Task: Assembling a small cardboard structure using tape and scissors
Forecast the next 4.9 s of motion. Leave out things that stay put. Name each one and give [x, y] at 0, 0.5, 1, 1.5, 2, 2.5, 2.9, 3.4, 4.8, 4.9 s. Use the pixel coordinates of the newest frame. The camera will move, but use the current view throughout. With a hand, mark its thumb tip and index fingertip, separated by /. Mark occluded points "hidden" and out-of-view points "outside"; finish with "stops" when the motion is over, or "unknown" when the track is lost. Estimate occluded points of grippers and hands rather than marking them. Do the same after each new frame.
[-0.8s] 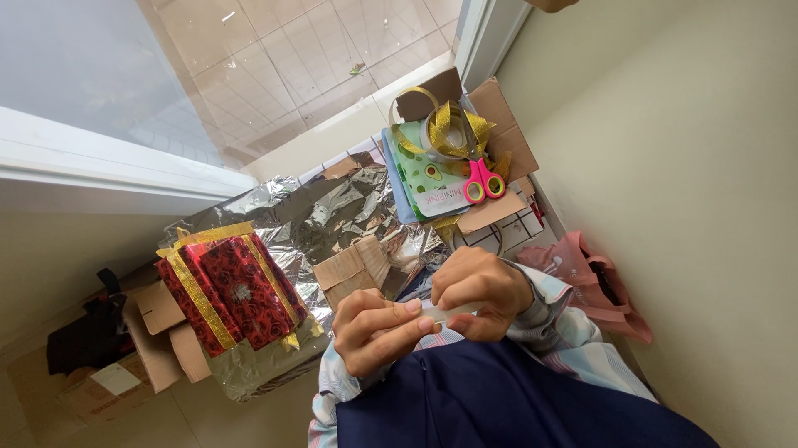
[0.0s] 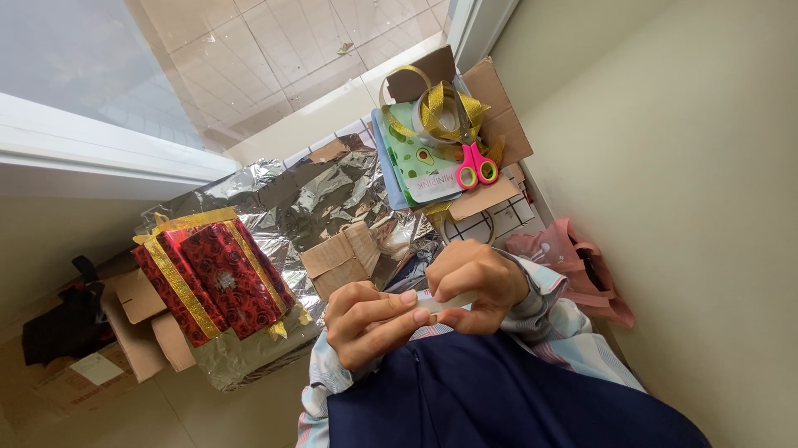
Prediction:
roll of whitish tape: [438, 304] [429, 298] [407, 291] [402, 292] [390, 300] [388, 305] [388, 305] [393, 298] [373, 286] [366, 280]
left hand: [420, 317]/[421, 311] [416, 309]/[420, 304] [399, 294]/[402, 303] [392, 294]/[393, 304] [381, 301]/[382, 310] [384, 307]/[382, 314] [382, 307]/[380, 315] [386, 303]/[384, 309] [421, 328]/[356, 267] [420, 299]/[351, 262]
right hand: [439, 317]/[440, 294] [439, 308]/[453, 297] [415, 300]/[415, 299] [403, 303]/[419, 295] [399, 309]/[395, 303] [397, 319]/[400, 311] [396, 318]/[400, 312] [398, 312]/[404, 306] [381, 262]/[369, 272] [381, 287]/[370, 289]

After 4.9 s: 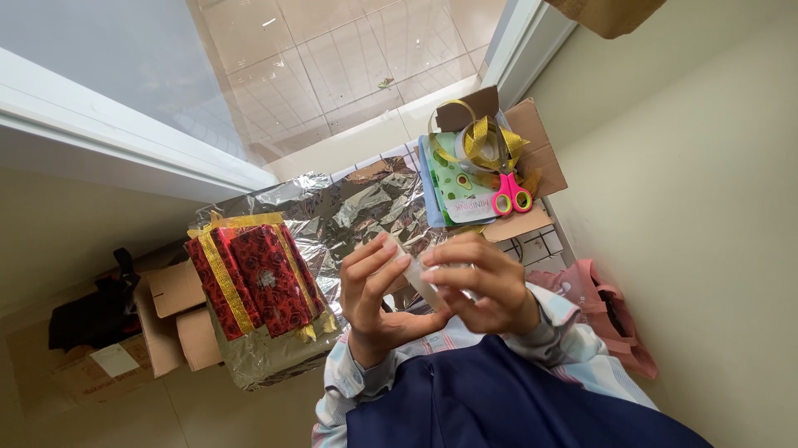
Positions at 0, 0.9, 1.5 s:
roll of whitish tape: [419, 276] [424, 285] [425, 296]
left hand: [464, 302]/[406, 259] [419, 285]/[418, 282] [411, 290]/[416, 289]
right hand: [435, 281]/[425, 282] [442, 278]/[438, 287] [439, 285]/[433, 297]

